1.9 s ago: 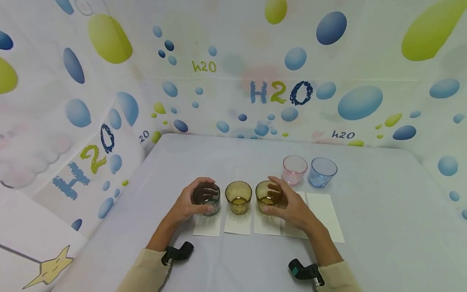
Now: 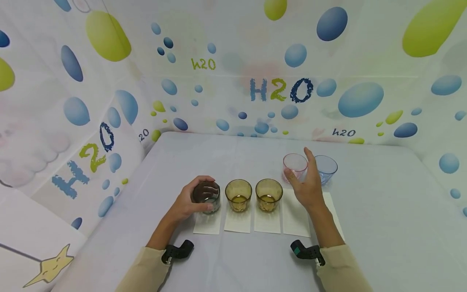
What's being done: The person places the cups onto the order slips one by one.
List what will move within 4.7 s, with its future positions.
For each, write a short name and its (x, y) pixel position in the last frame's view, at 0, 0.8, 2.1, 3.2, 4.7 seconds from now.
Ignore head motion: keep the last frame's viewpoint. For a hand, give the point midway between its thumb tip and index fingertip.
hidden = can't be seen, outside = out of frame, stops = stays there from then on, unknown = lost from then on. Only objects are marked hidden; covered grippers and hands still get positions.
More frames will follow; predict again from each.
pink glass cup: (295, 167) (295, 167) (292, 168) (291, 167) (303, 162)
right hand: (289, 158) (291, 160) (292, 163) (288, 164) (301, 158)

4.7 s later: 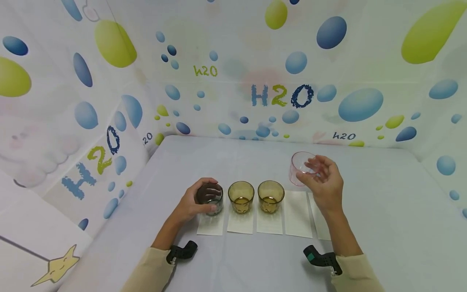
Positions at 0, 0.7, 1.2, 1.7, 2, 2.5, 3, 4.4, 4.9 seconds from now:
pink glass cup: (303, 169) (309, 169) (307, 174) (305, 179) (304, 183) (302, 188) (300, 194) (299, 200) (300, 200)
right hand: (301, 164) (306, 164) (305, 170) (302, 176) (300, 179) (299, 184) (295, 190) (294, 198) (295, 190)

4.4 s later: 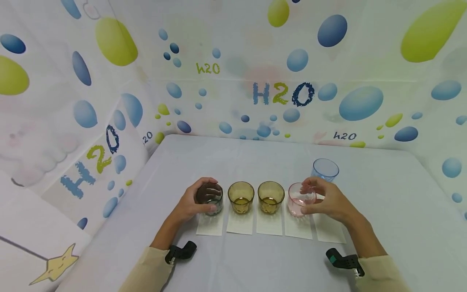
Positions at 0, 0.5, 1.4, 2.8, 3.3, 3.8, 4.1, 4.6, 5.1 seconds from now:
right hand: (296, 197) (297, 189) (302, 169) (319, 152) (320, 155) (319, 157) (318, 157) (317, 160) (313, 164)

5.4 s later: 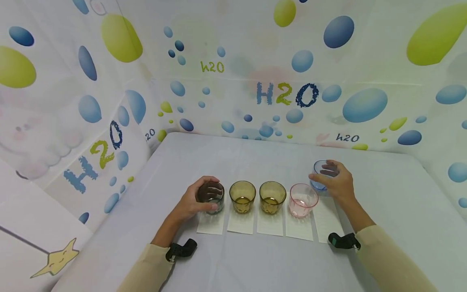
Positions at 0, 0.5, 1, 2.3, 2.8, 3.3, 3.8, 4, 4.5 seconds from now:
blue glass cup: (323, 175) (323, 175) (326, 170) (331, 167) (335, 172) (334, 176) (332, 184) (332, 188) (332, 193)
right hand: (313, 167) (315, 168) (316, 162) (320, 159) (324, 163) (323, 168) (320, 176) (320, 179) (319, 185)

